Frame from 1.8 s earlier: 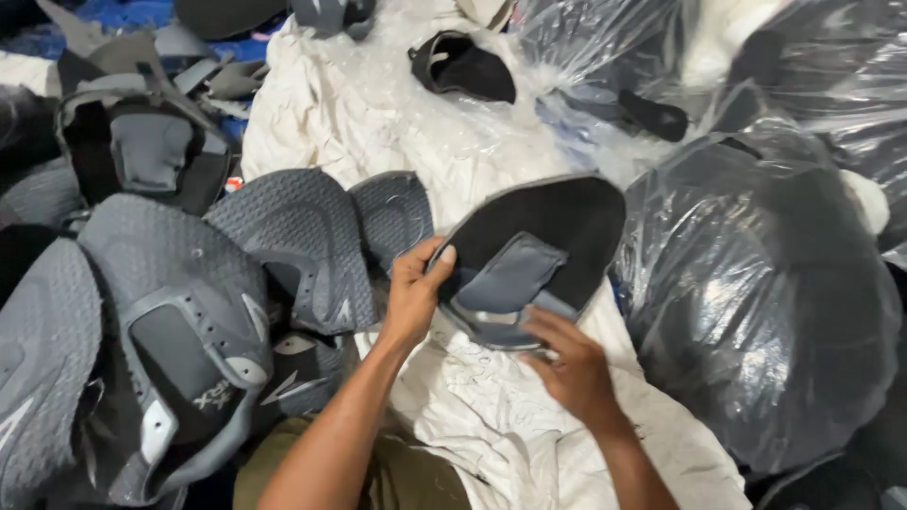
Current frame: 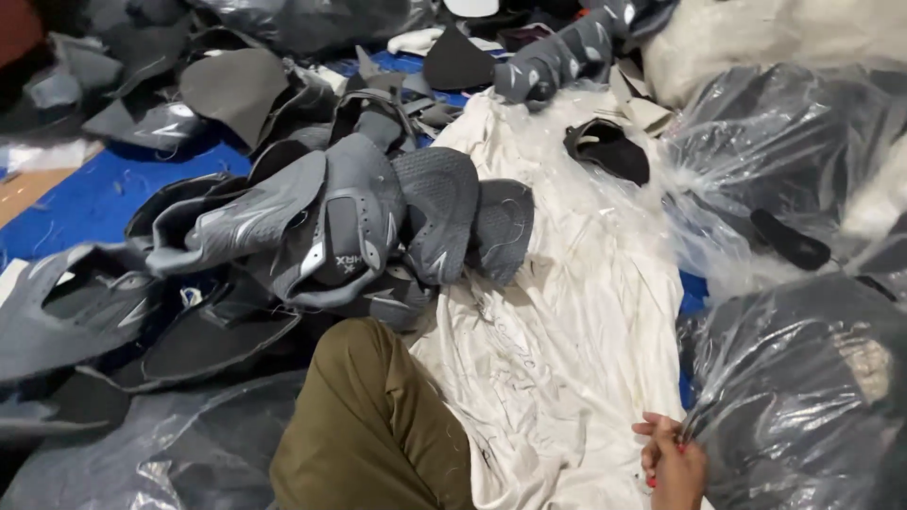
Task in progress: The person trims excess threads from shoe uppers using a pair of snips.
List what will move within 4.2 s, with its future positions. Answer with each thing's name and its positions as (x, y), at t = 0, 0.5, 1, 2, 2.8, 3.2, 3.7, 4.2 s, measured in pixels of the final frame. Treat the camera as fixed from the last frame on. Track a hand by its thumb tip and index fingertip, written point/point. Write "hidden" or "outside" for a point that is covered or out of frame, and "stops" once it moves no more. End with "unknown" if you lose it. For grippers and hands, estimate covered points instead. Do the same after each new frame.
red-handled thread snips: (669, 456) (662, 440) (657, 449) hidden (585, 318) (549, 324) (530, 341) (538, 347)
gray shoe upper with black lining: (502, 227) (502, 227) (502, 227) (496, 189) (519, 279) (501, 283) (490, 282) (497, 288)
right hand: (667, 416)/(650, 417) (656, 407)/(640, 405) (649, 411)/(636, 411) (504, 235)/(520, 237) (556, 309)/(569, 311) (525, 317)/(539, 327) (505, 335)/(514, 334) (512, 339)/(524, 346)

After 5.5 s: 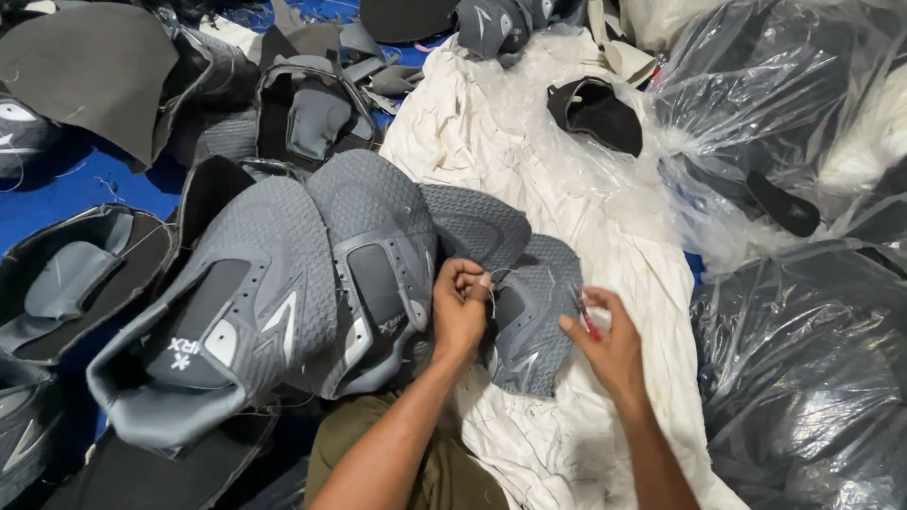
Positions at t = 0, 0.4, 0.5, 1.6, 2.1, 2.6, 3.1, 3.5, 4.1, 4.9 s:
red-handled thread snips: (588, 322) (585, 314) (588, 315) (539, 304) (614, 313) (633, 363) (647, 395) (654, 328) (655, 304) (586, 322)
gray shoe upper with black lining: (536, 312) (528, 310) (530, 312) (529, 324) (543, 342) (558, 326) (569, 364) (571, 370) (569, 362) (539, 376)
left hand: (492, 282)/(485, 275) (532, 425)/(552, 412) (526, 394)/(538, 389) (524, 327)/(503, 273) (514, 326)/(490, 258) (522, 323)/(500, 274) (550, 338)/(550, 320) (549, 340)/(552, 333) (546, 326)/(548, 326) (546, 322)/(545, 302)
right hand: (563, 318)/(584, 291) (561, 317)/(571, 296) (564, 316)/(575, 296) (535, 317)/(545, 292) (588, 311)/(604, 304) (606, 359)/(614, 348) (607, 404)/(626, 358) (608, 333)/(614, 311) (624, 291)/(626, 298) (558, 304)/(560, 307)

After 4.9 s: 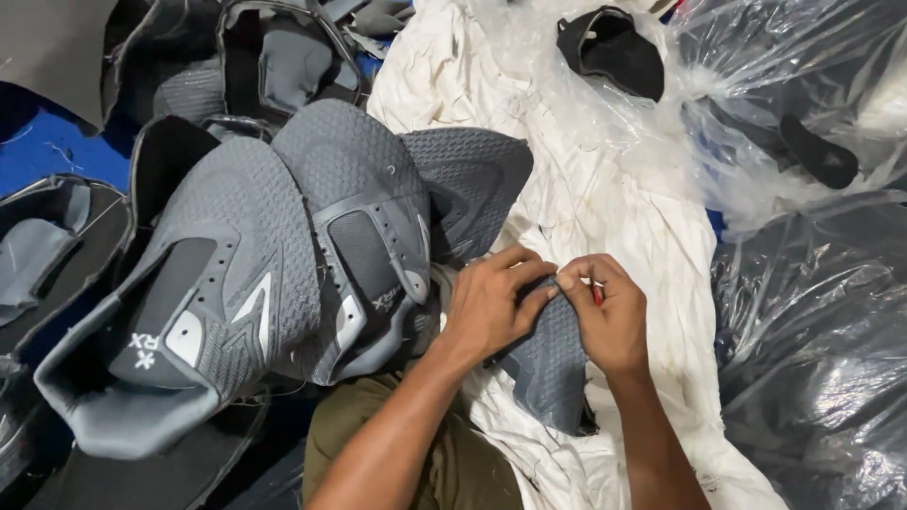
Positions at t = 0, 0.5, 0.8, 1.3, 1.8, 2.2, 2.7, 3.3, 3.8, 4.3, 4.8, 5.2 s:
red-handled thread snips: (597, 292) (593, 281) (604, 296) (594, 326) (583, 316) (576, 310) (594, 317) (598, 326) (590, 309) (576, 313) (579, 309) (583, 306)
gray shoe upper with black lining: (546, 350) (540, 355) (538, 360) (541, 363) (539, 366) (537, 363) (533, 366) (537, 362) (542, 362) (540, 362) (547, 351) (544, 352)
left hand: (554, 293)/(552, 272) (548, 283)/(543, 273) (546, 285)/(543, 281) (551, 287)/(549, 284) (549, 286)/(546, 285) (543, 282)/(540, 284) (530, 263)/(529, 269) (497, 267)/(509, 232) (543, 288)/(541, 283) (532, 278)/(528, 276) stops
right hand: (567, 273)/(569, 276) (560, 269)/(563, 273) (576, 293)/(585, 272) (567, 330)/(600, 304) (562, 316)/(592, 302) (556, 317)/(586, 298) (568, 322)/(594, 311) (569, 327)/(576, 310) (568, 312)/(569, 303) (553, 323)/(579, 297) (557, 305)/(583, 295) (556, 300)/(578, 288)

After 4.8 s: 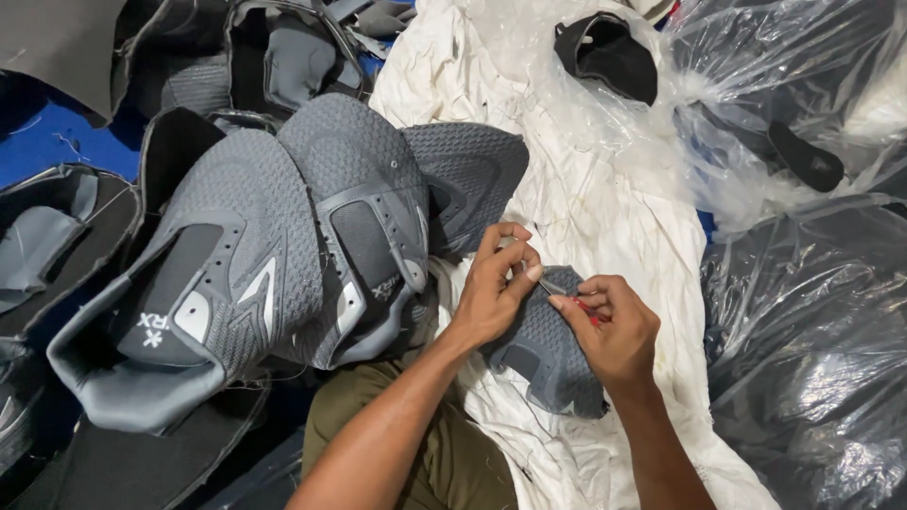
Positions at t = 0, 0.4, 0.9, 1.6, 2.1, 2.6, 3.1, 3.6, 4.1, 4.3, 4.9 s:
red-handled thread snips: (578, 303) (583, 301) (591, 316) (718, 297) (742, 339) (587, 348) (590, 358) (705, 359) (694, 352) (702, 351) (690, 375)
gray shoe upper with black lining: (547, 344) (544, 346) (542, 350) (609, 332) (589, 283) (583, 257) (584, 256) (585, 274) (594, 273) (601, 270) (585, 272)
left hand: (536, 270)/(533, 267) (534, 265)/(530, 266) (528, 257)/(526, 258) (532, 273)/(550, 275) (523, 250)/(536, 240) (522, 252)/(534, 234) (524, 254)/(536, 235) (506, 239)/(526, 224) (532, 275)/(536, 247) (537, 302)/(545, 278) (530, 320)/(550, 307)
right hand: (558, 300)/(583, 289) (556, 295)/(578, 283) (557, 321)/(584, 291) (686, 289)/(686, 286) (709, 311)/(701, 315) (603, 325)/(567, 346) (606, 327)/(571, 357) (652, 344)/(672, 322) (653, 352)/(675, 317) (659, 349)/(682, 313) (703, 337)/(662, 320)

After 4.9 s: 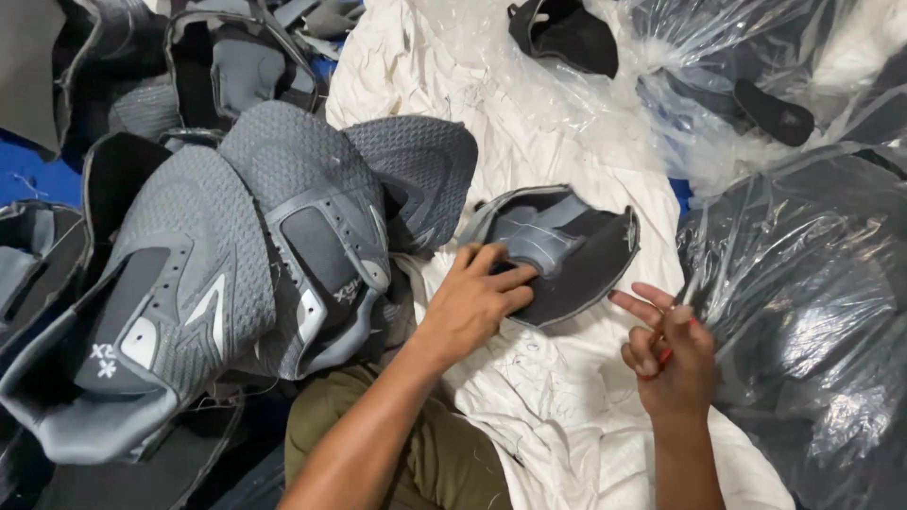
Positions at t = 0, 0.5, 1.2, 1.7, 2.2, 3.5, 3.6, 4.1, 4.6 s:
red-handled thread snips: (669, 347) (683, 308) (604, 353) (588, 297) (566, 307) (552, 299) (569, 303) (562, 334) (558, 327)
gray shoe upper with black lining: (553, 255) (578, 287) (538, 265) (546, 284) (530, 291) (513, 311) stops
left hand: (503, 309)/(522, 294) (532, 321)/(532, 317) (501, 264)/(507, 255) (513, 276)/(522, 258) (503, 278)/(501, 267) (516, 317)/(512, 311) (515, 315)/(509, 311) (513, 303)/(509, 299) (514, 301)/(509, 299)
right hand: (677, 308)/(638, 295) (650, 311)/(645, 281) (571, 350)/(577, 335) (548, 304)/(560, 295) (535, 300)/(539, 306) (523, 296)/(526, 298) (537, 303)/(539, 299) (544, 334)/(555, 323) (542, 330)/(564, 318)

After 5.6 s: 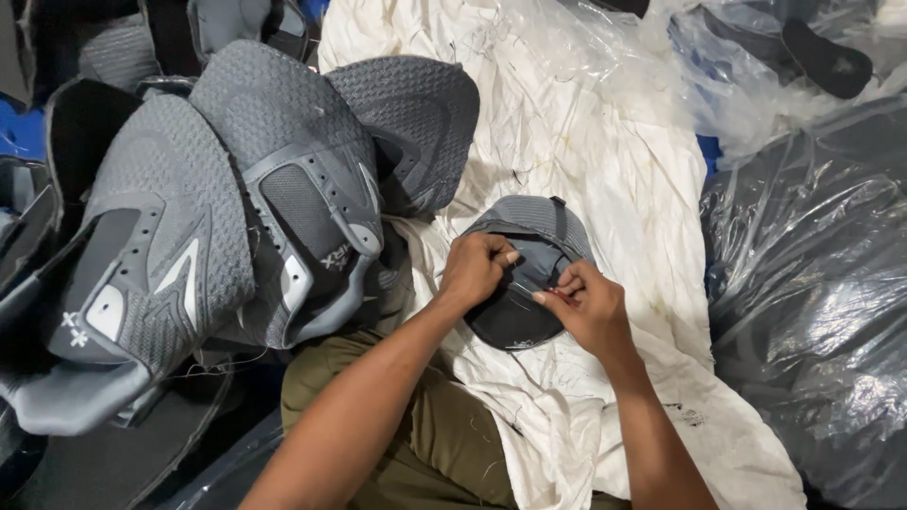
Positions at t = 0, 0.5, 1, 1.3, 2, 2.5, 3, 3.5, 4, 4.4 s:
red-handled thread snips: (558, 295) (588, 295) (585, 309) (685, 297) (638, 269) (707, 294) (580, 236) (649, 256) (582, 248) (618, 259)
gray shoe upper with black lining: (526, 273) (528, 276) (529, 255) (642, 214) (578, 221) (590, 216) (582, 235) (579, 217) (574, 219) (561, 228)
left hand: (515, 255)/(510, 254) (523, 247)/(520, 246) (481, 182)/(473, 184) (491, 205)/(460, 203) (540, 241)/(547, 219) (546, 246)/(556, 220) (549, 260)/(559, 237) (542, 244)/(551, 219) (542, 245)/(552, 222) (529, 237)/(507, 161)
right hand: (538, 295)/(563, 286) (562, 299)/(579, 293) (564, 304)/(567, 318) (658, 286)/(669, 314) (594, 268)/(615, 245) (649, 289)/(682, 278) (549, 243)/(563, 225) (608, 255)/(611, 255) (549, 240)/(561, 234) (587, 247)/(586, 251)

